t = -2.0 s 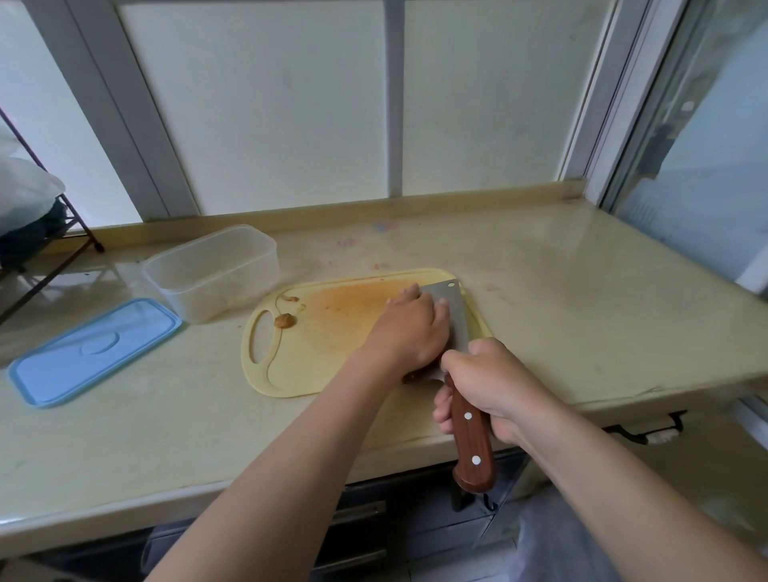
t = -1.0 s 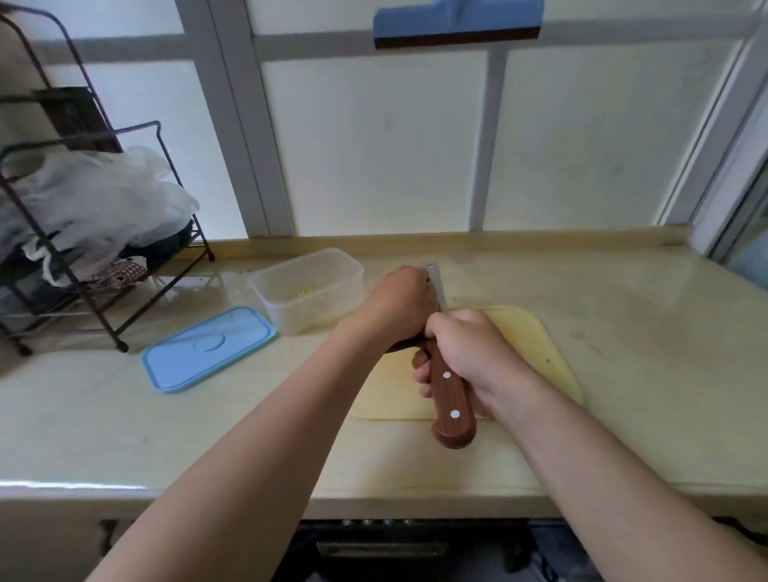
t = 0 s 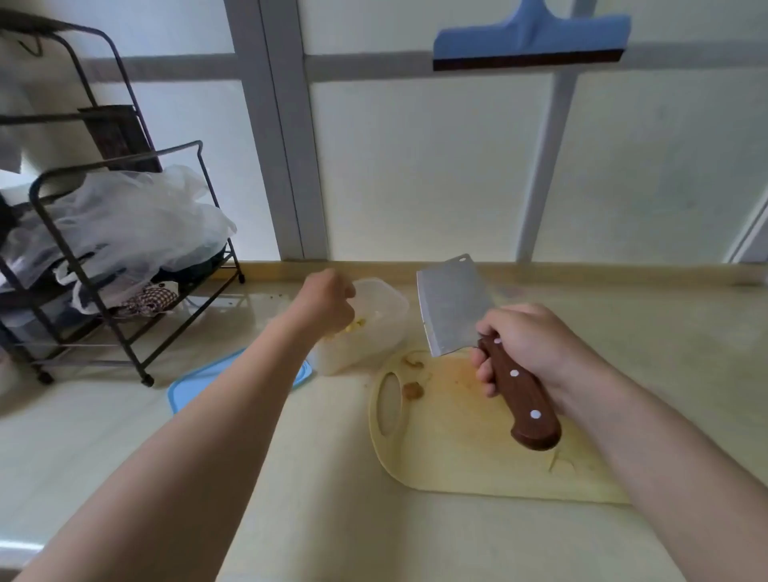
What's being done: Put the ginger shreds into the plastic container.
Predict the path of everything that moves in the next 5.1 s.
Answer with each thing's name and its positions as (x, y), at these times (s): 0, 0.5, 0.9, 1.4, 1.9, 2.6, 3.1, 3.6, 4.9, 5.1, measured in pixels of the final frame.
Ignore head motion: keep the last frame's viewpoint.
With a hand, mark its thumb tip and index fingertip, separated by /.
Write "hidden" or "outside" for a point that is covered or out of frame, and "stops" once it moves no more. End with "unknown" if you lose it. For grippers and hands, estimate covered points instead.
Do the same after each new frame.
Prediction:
cleaver with wooden handle: (474, 330) (624, 431) (627, 488) (577, 470) (541, 428) (406, 327) (443, 328) (471, 335) (431, 293) (417, 288)
left hand: (331, 303)/(348, 293) (502, 359)/(507, 368) (547, 417)/(517, 394) (586, 410)/(534, 375) (573, 360)/(531, 335) (364, 281)/(345, 262) (341, 282)/(347, 271) (326, 233)/(369, 254) (398, 262)/(372, 251) (361, 279)/(340, 265)
right hand: (484, 335)/(477, 330) (646, 441)/(646, 448) (657, 505)/(655, 522) (602, 493)/(584, 499) (574, 436)/(559, 444) (416, 327)/(411, 326) (454, 328)/(454, 326) (488, 338)/(488, 338) (444, 272)/(440, 268) (426, 256)/(421, 250)

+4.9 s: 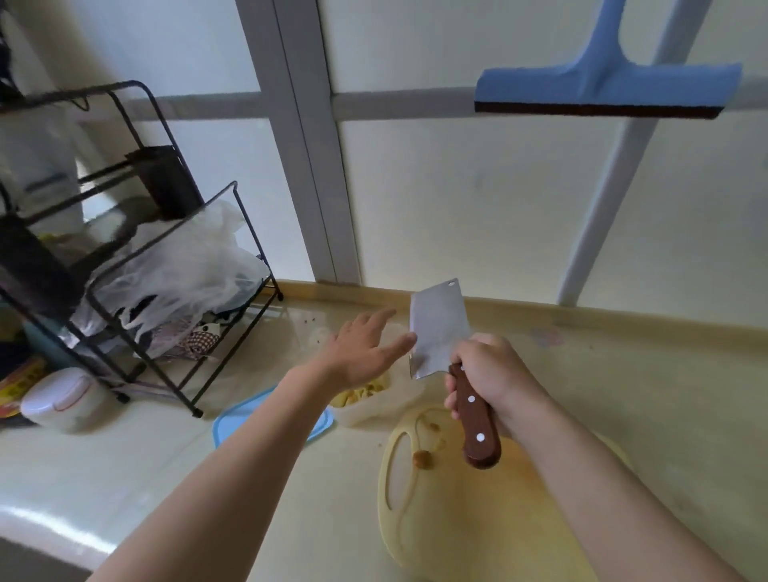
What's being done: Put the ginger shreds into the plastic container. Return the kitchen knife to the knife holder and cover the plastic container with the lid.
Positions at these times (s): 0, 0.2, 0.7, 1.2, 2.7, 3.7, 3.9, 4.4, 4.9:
cleaver with wooden handle: (450, 358) (436, 356) (435, 351) (279, 110) (52, 112) (47, 172) stops
blue plastic lid: (262, 418) (262, 418) (262, 418) (262, 418) (262, 418) (272, 417) (272, 416) (285, 363) (357, 308)
left hand: (415, 336)/(394, 307) (378, 344)/(362, 316) (346, 308)/(331, 339) (204, 261)/(199, 270) (99, 169)/(122, 169) (278, 434)/(283, 427) (285, 436)/(291, 428) (270, 366)/(267, 369) (320, 310)/(317, 306)
right hand: (457, 363)/(452, 361) (438, 350)/(433, 346) (428, 325)/(423, 325) outside/(153, 7) (7, 33)/outside (319, 389)/(296, 393) (327, 411)/(307, 419) (335, 388)/(312, 391) (388, 326)/(383, 320)

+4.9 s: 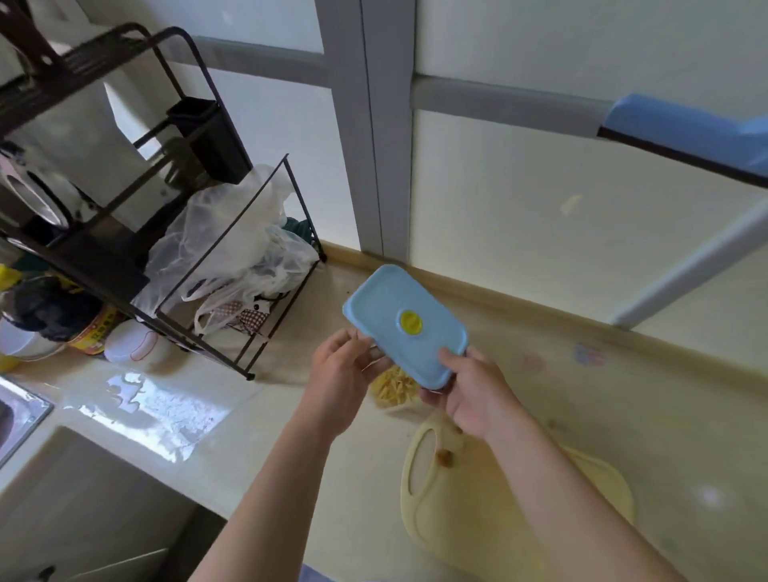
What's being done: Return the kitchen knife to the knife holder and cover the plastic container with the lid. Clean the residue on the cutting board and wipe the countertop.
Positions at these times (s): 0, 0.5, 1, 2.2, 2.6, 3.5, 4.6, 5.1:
blue plastic lid: (407, 324) (420, 370) (411, 371) stops
left hand: (372, 338)/(371, 341) (377, 387)/(372, 390) (368, 380)/(355, 361) (428, 387)/(387, 350) (415, 402)/(386, 326) (409, 410)/(376, 329) (436, 443)/(426, 455) (427, 453)/(426, 455)
right hand: (435, 350)/(431, 341) (458, 355)/(456, 355) (458, 346)/(461, 361) (425, 352)/(433, 321) (423, 359)/(434, 331) (431, 366)/(434, 326) (534, 501)/(553, 463) (531, 491)/(551, 467)

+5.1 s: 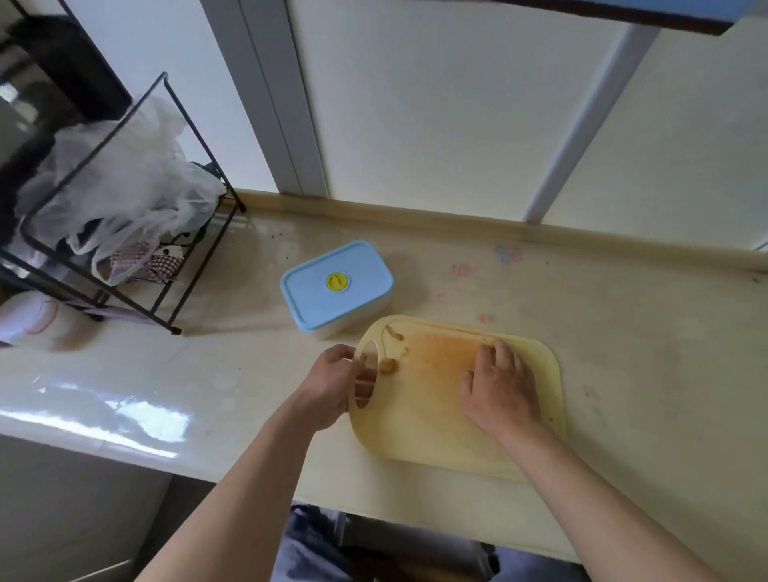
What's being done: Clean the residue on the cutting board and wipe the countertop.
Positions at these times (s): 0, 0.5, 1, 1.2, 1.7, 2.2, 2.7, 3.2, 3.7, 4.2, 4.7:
yellow cutting board: (456, 396) (462, 383) (378, 409) (313, 422) (68, 546) outside outside outside outside outside outside
brown ginger scraps: (388, 365) (388, 365) (288, 407) hidden hidden hidden hidden hidden hidden hidden hidden
left hand: (366, 359)/(367, 364) (365, 370)/(372, 363) (256, 433)/(269, 430) (166, 470)/(176, 465) outside outside outside outside outside outside outside
right hand: (467, 373)/(484, 353) (451, 367)/(473, 349) (272, 433)/(286, 370) (156, 474)/(156, 410) outside outside outside outside outside outside outside

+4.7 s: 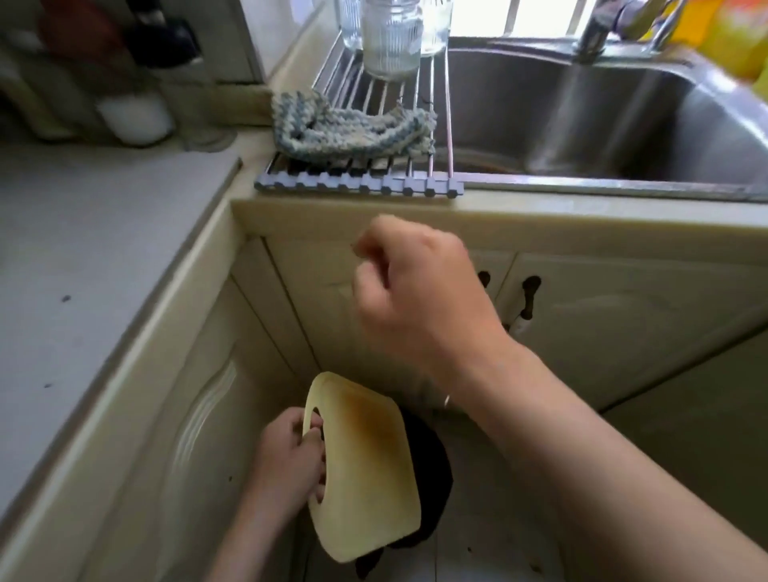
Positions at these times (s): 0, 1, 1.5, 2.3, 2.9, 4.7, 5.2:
yellow cutting board: (362, 466) (382, 469) (354, 480) (328, 488) (336, 480) (389, 478) outside
gray knitted dishcloth: (352, 130) (313, 426) (419, 463) (360, 429) (400, 500) (490, 500) outside
left hand: (314, 430)/(330, 428) (300, 413)/(315, 424) (292, 420)/(313, 430) (269, 445)/(293, 434) (251, 446)/(274, 439) (314, 425)/(341, 427) unknown
right hand: (367, 253)/(363, 261) (330, 450)/(315, 405) (432, 482)/(432, 466) (363, 443)/(357, 432) (399, 498)/(400, 499) (502, 470)/(494, 484) unknown

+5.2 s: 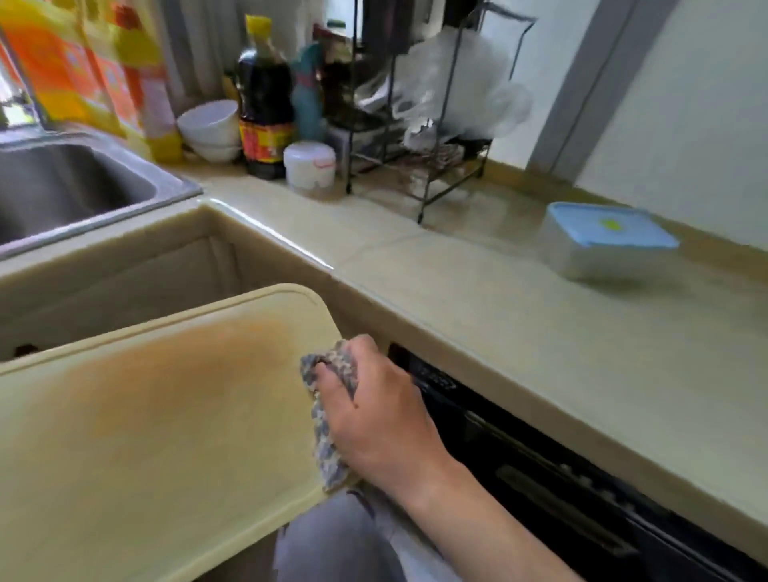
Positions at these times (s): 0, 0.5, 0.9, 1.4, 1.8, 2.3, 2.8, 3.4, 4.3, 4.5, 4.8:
yellow cutting board: (144, 444) (528, 334) outside outside outside stops
gray knitted dishcloth: (329, 408) outside outside outside outside (599, 315) outside outside outside outside outside
right hand: (314, 360)/(337, 370) outside outside outside outside (594, 328)/(599, 342) outside outside outside outside outside

